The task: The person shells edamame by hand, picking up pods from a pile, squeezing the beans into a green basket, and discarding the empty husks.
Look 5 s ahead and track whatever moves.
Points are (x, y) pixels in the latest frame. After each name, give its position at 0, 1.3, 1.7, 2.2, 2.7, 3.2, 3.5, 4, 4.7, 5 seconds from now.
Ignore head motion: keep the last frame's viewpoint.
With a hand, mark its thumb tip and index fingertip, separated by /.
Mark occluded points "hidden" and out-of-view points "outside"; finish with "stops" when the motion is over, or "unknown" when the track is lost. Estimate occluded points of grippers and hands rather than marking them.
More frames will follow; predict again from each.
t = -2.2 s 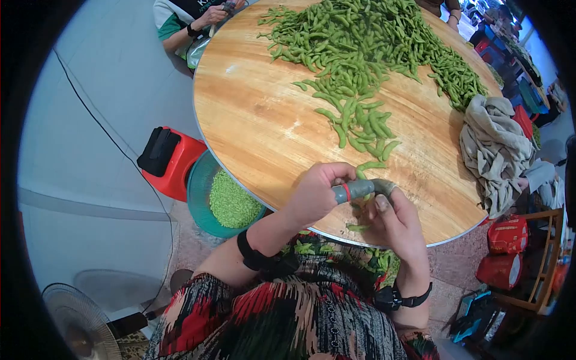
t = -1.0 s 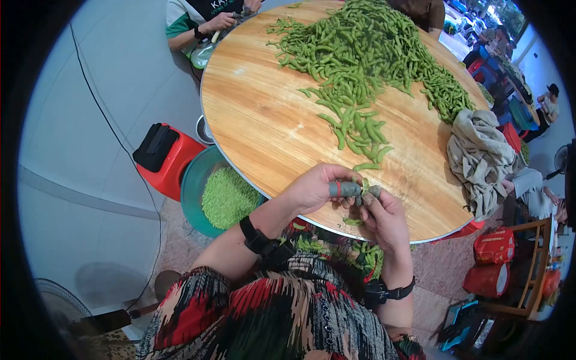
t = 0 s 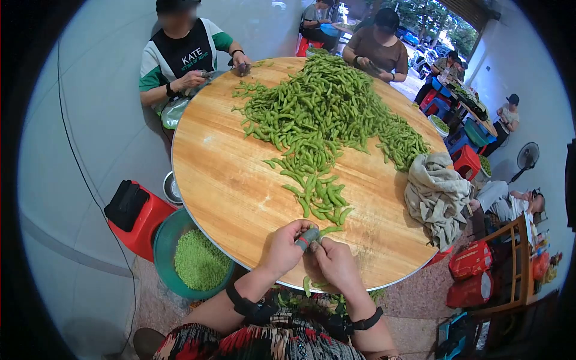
green edamame pod: (331, 229) (331, 229) (330, 227) (324, 243) (319, 248) (320, 241) (331, 240) (340, 260) hidden hidden
green edamame pod: hidden hidden hidden hidden hidden hidden hidden hidden (325, 222) (319, 239)
left hand: (314, 233)/(316, 230) (305, 233)/(311, 227) (295, 220)/(302, 222) (319, 235)/(318, 238) (321, 232)/(325, 242) (327, 246)/(327, 238) (327, 247)/(335, 237) (331, 257)/(336, 242) (314, 228)/(314, 218) (314, 234)/(315, 230)
right hand: (314, 243)/(320, 255) (312, 250)/(312, 262) (320, 232)/(338, 236) (331, 249)/(324, 261) (326, 250)/(321, 260) (331, 247)/(326, 249) (340, 246)/(330, 245) (342, 243)/(340, 250) (327, 229)/(334, 229) (328, 241)/(323, 251)

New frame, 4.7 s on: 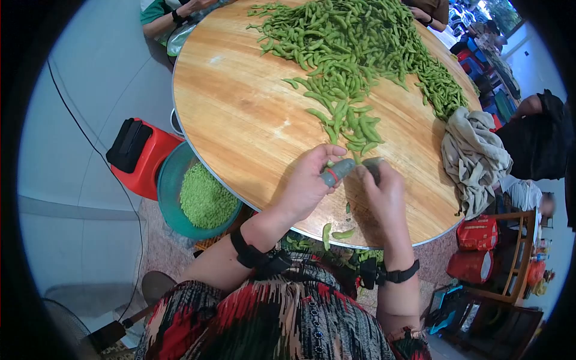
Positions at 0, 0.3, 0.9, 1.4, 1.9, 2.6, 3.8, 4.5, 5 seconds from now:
green edamame pod: (357, 160) (351, 182) (349, 192) (349, 177) (342, 197) (323, 201) hidden hidden hidden
green edamame pod: hidden (318, 153) (318, 153) (318, 153) (318, 153) (318, 153) (335, 186) (335, 181) (334, 177)
left hand: (345, 167)/(346, 154) (345, 174)/(347, 169) (349, 175)/(354, 183) (354, 187)/(357, 178) (356, 205)/(361, 163) (323, 195)/(325, 186) (333, 182)/(341, 174) (350, 174)/(352, 173) (352, 181)/(356, 175)
right hand: (359, 170)/(367, 170) (362, 187)/(353, 198) (357, 197)/(349, 200) (362, 190)/(356, 194) (366, 191)/(370, 177) (335, 185)/(335, 174) (343, 191)/(351, 191) (357, 186)/(350, 194) (359, 186)/(352, 188)

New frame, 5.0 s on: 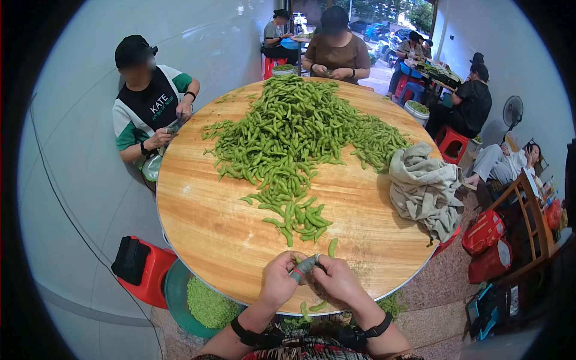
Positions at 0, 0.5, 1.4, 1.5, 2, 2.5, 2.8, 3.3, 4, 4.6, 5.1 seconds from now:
green edamame pod: (332, 247) (332, 247) (318, 263) (317, 265) (313, 269) (314, 270) (315, 260) hidden hidden hidden hidden
handful of edamame pods: hidden hidden hidden hidden hidden hidden hidden (307, 225) (307, 225) (318, 216) (297, 244)
left hand: (306, 265)/(308, 259) (297, 264)/(306, 254) (317, 275)/(318, 260) (309, 263)/(314, 255) (307, 260)/(309, 264) (304, 263)/(310, 267) (312, 264)/(309, 256) (301, 257)/(303, 251) (318, 278)/(320, 264) (298, 257)/(297, 255) (304, 264)/(307, 256)
right hand: (313, 267)/(310, 269) (308, 271)/(312, 270) (331, 261)/(328, 268) (332, 259)/(327, 266) (320, 270)/(317, 280) (316, 274)/(312, 279) (323, 265)/(324, 271) (304, 274)/(312, 274) (327, 260)/(327, 255) (318, 219)/(326, 215) (313, 267)/(321, 263)

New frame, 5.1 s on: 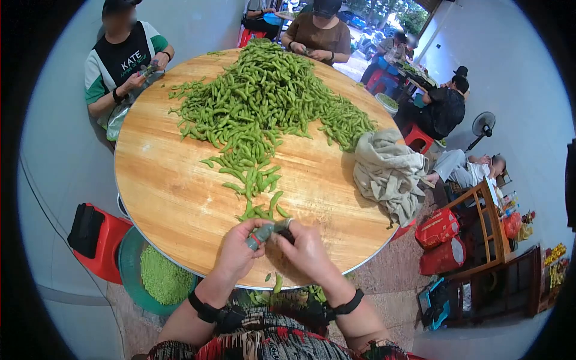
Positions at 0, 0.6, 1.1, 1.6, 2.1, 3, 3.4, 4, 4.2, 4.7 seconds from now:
left hand: (266, 233)/(269, 224) (264, 229)/(265, 229) (267, 234)/(270, 238) (266, 234)/(266, 224) (281, 245)/(278, 225) (263, 226)/(264, 221) (269, 232)/(273, 223) (269, 237)/(275, 239) (267, 237)/(271, 241) (279, 245)/(285, 235)
right hand: (276, 237)/(284, 233) (276, 243)/(274, 256) (276, 246)/(269, 249) (280, 231)/(276, 239) (286, 234)/(286, 225) (290, 217)/(293, 210) (280, 235)/(279, 237) (280, 245)/(277, 254) (281, 246)/(279, 253) (289, 243)/(286, 248)

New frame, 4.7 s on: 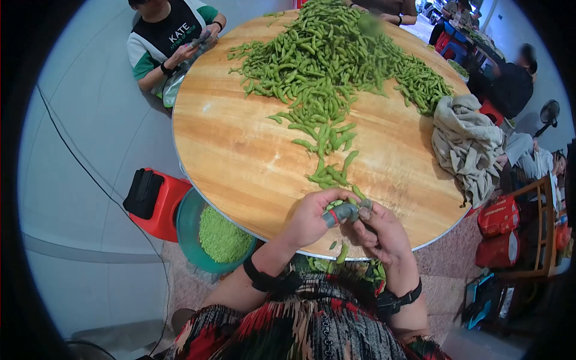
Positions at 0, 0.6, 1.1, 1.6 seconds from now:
green edamame pod: (353, 203) (342, 219) (333, 208) hidden
green edamame pod: (358, 193) (358, 193) (358, 193) (358, 233)
left hand: (351, 212)/(358, 200) (349, 212)/(349, 207) (352, 216)/(350, 207) (352, 230)/(364, 220)
right hand: (362, 210)/(358, 216) (353, 221)/(356, 219) (354, 217)/(349, 225) (359, 201)/(371, 198)

